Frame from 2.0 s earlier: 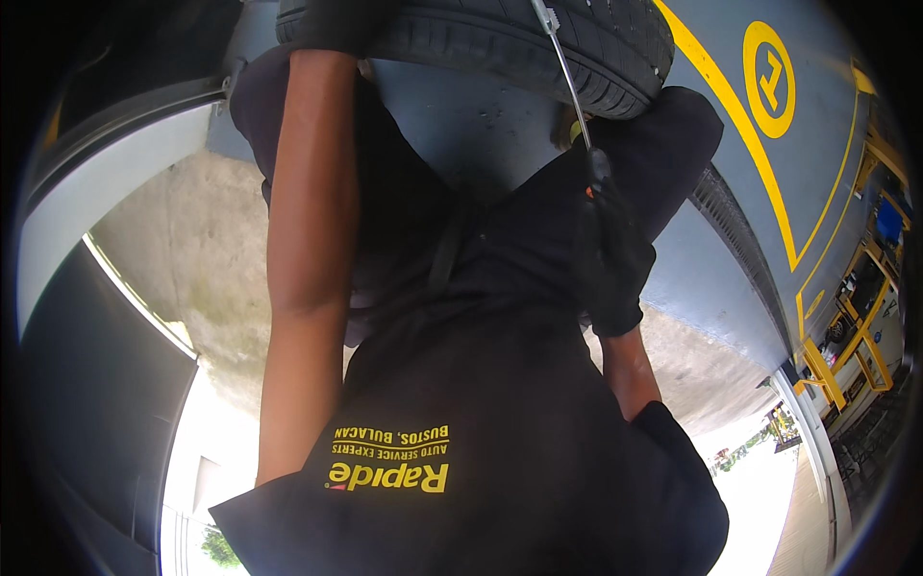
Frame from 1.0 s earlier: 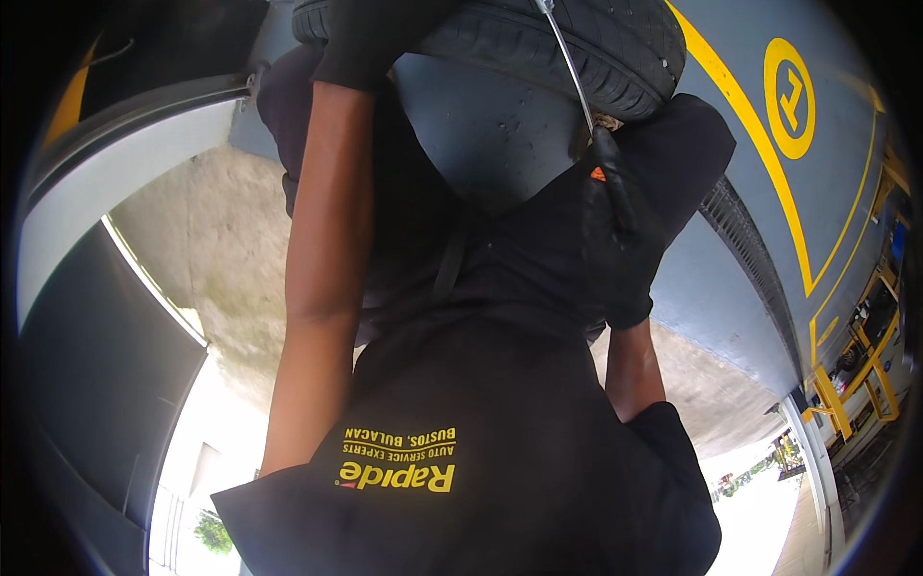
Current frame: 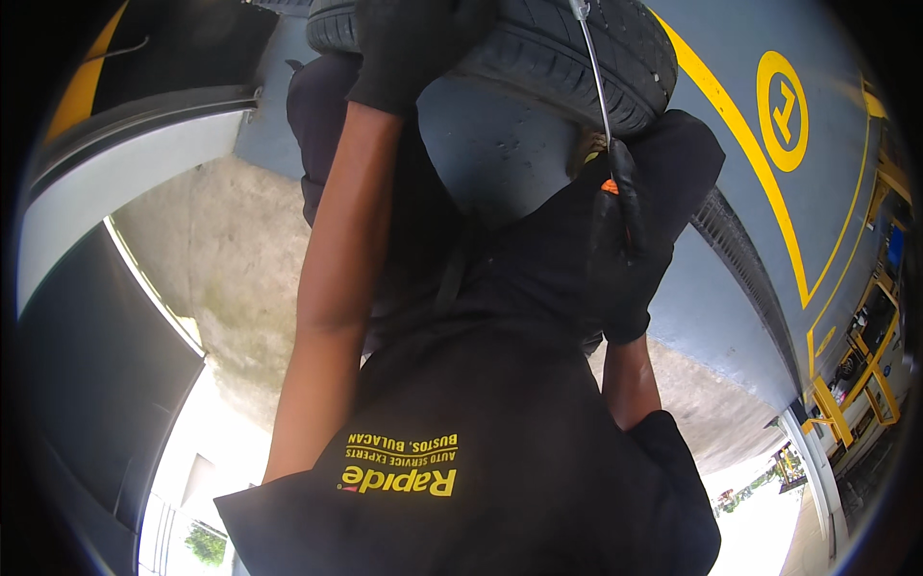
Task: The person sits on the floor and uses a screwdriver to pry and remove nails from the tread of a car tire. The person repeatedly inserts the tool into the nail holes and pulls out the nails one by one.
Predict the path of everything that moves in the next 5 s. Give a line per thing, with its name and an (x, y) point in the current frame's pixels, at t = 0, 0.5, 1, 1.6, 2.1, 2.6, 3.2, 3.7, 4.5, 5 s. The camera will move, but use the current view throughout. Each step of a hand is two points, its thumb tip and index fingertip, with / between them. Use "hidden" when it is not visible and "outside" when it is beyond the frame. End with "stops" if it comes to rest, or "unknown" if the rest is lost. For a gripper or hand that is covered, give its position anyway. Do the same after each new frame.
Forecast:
black car tire: (498, 40) (502, 39) (517, 18) (470, 41) (451, 24) (439, 21) (472, 9) (477, 8) (472, 6) outside
orange-handled screwdriver-style pick: (607, 132) (578, 132) (709, 97) outside outside outside (563, 125) (565, 135) (593, 135) (534, 109)
left hand: outside outside outside outside (230, 8)/outside outside outside outside outside outside
right hand: (599, 202)/(610, 172) (586, 201)/(590, 171) (690, 139)/(685, 114) (603, 8)/(587, 8) outside outside (571, 178)/(566, 178) (566, 193)/(575, 155) (593, 183)/(588, 176) (546, 164)/(545, 116)

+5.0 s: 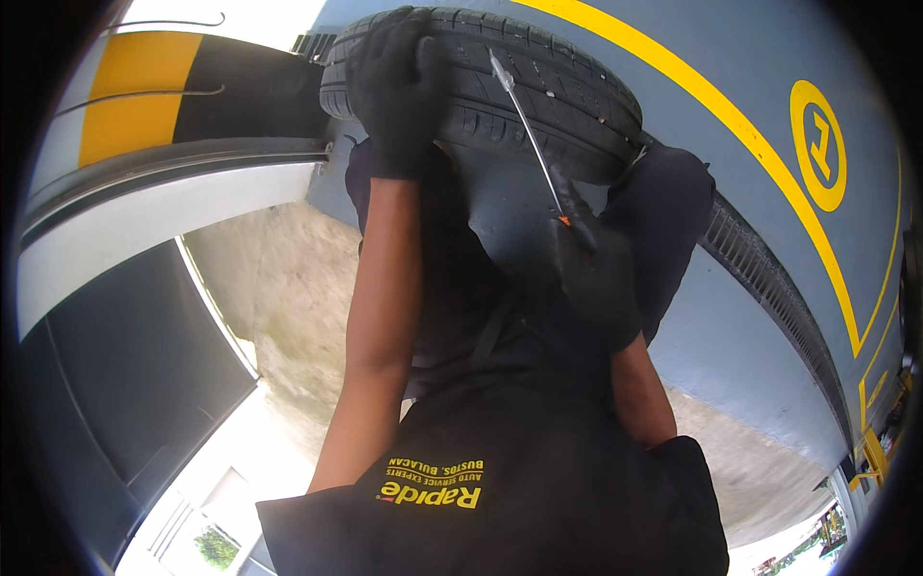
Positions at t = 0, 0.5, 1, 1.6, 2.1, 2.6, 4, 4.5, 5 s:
orange-handled screwdriver-style pick: (549, 180) (576, 182) (595, 229) (570, 182) (570, 218) (568, 185) (573, 191) (554, 174) (551, 200)
left hand: (434, 41)/(433, 16) (433, 40)/(440, 16) (431, 33)/(443, 7) (425, 32)/(437, 6) (431, 32)/(443, 9) (399, 46)/(416, 24) (388, 46)/(411, 18) (451, 8)/outside outside
right hand: (561, 230)/(561, 186) (583, 233)/(586, 201) (622, 267)/(605, 248) (573, 235)/(572, 223) (574, 263)/(577, 239) (578, 242)/(564, 216) (576, 240)/(567, 226) (557, 226)/(562, 187) (559, 254)/(556, 224)

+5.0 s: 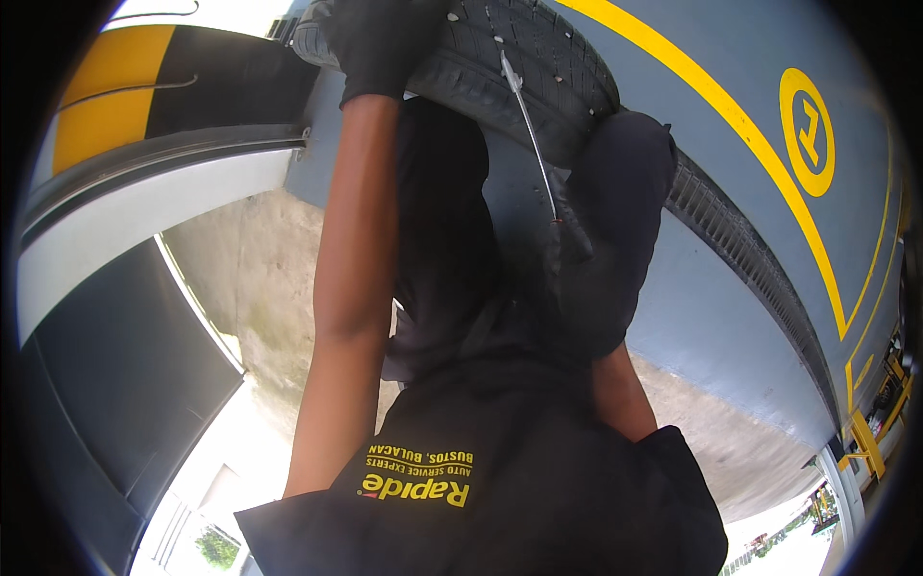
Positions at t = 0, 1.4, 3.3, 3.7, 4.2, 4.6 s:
orange-handled screwdriver-style pick: (545, 180) (547, 184) (552, 176) (548, 155) (535, 188) (539, 181)
right hand: (554, 236)/(550, 205) (553, 235)/(559, 193) (564, 227)/(557, 212) (562, 205)/(547, 207) (541, 240)/(544, 210) (542, 232)/(543, 204)

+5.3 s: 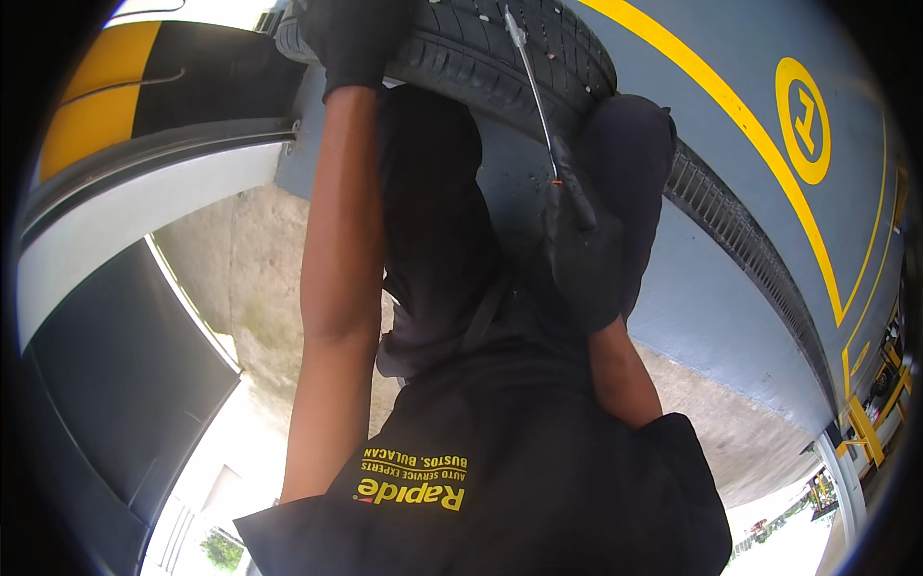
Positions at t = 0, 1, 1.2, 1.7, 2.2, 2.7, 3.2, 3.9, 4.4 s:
black car tire: (454, 43) (443, 20) (426, 24) (419, 25) (445, 36) (439, 28) (431, 31) (486, 6) (460, 37)
orange-handled screwdriver-style pick: (548, 141) (618, 117) outside outside outside outside outside outside outside
left hand: outside outside outside (375, 48)/(380, 33) (384, 55)/(401, 48) (383, 60)/(399, 41) (464, 73)/(447, 53) (574, 82)/(590, 87) outside
right hand: (556, 192)/(551, 173) (629, 188)/(603, 165) (646, 10)/(629, 12) outside/(565, 4) outside (602, 11)/outside outside outside outside

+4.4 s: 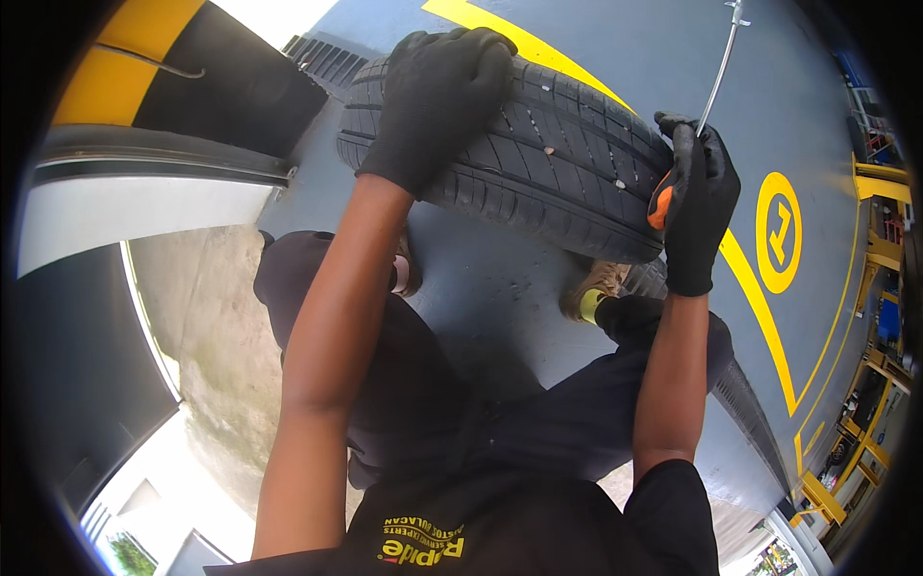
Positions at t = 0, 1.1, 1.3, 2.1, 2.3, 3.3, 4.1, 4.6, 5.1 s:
black car tire: (508, 151) (532, 149) (530, 145) (531, 148) (534, 148) (538, 153) (538, 158) (531, 149) (524, 140)
orange-handled screwdriver-style pick: (704, 118) (624, 272) (620, 261) (629, 269) (628, 273) (648, 298) (622, 307) (618, 300) (619, 267)
left hand: (496, 47)/(503, 42) (561, 42)/(539, 54) (562, 40)/(541, 56) (586, 55)/(560, 65) (589, 56)/(563, 65) (584, 53)/(557, 60) (576, 54)/(553, 61) (557, 38)/(535, 46) (530, 23)/(516, 30)
right hand: (685, 135)/(667, 125) (614, 336)/(631, 275) (609, 331)/(617, 284) (616, 338)/(629, 291) (621, 331)/(635, 283) (628, 355)/(652, 311) (611, 367)/(618, 341) (620, 363)/(635, 319) (610, 327)/(620, 291)

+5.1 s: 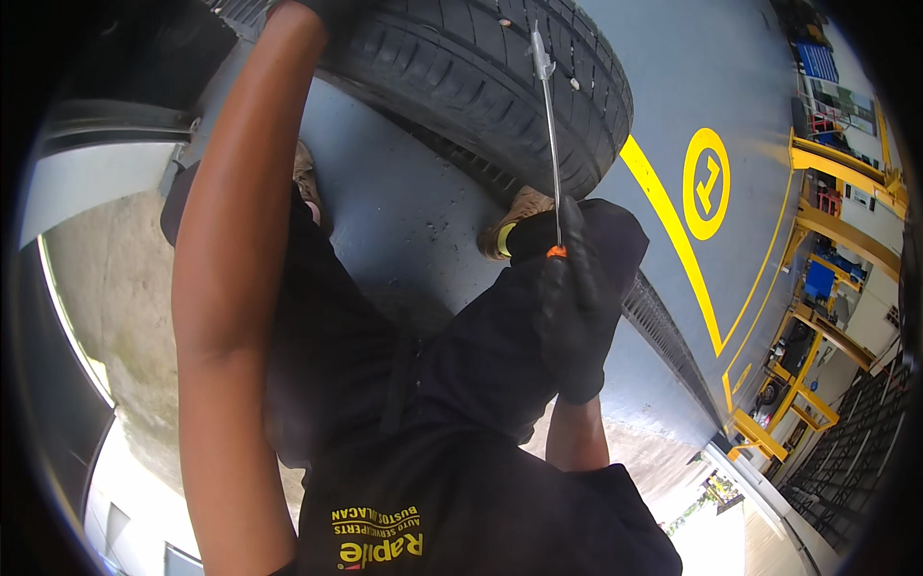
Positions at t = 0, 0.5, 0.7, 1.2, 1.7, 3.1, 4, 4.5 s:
black car tire: (454, 58) (462, 59) (466, 61) (457, 62) (455, 69) (439, 78) (494, 64) (528, 44)
orange-handled screwdriver-style pick: (557, 199) (567, 198) (559, 236) (582, 168) (586, 168) (586, 197) (619, 29) (641, 17)
right hand: (548, 263)/(557, 225) (562, 256)/(572, 213) (556, 296)/(569, 256) (587, 252)/(591, 225) (598, 243)/(599, 217) (604, 270)/(603, 242) (607, 32)/(579, 34) (632, 15)/(611, 19)

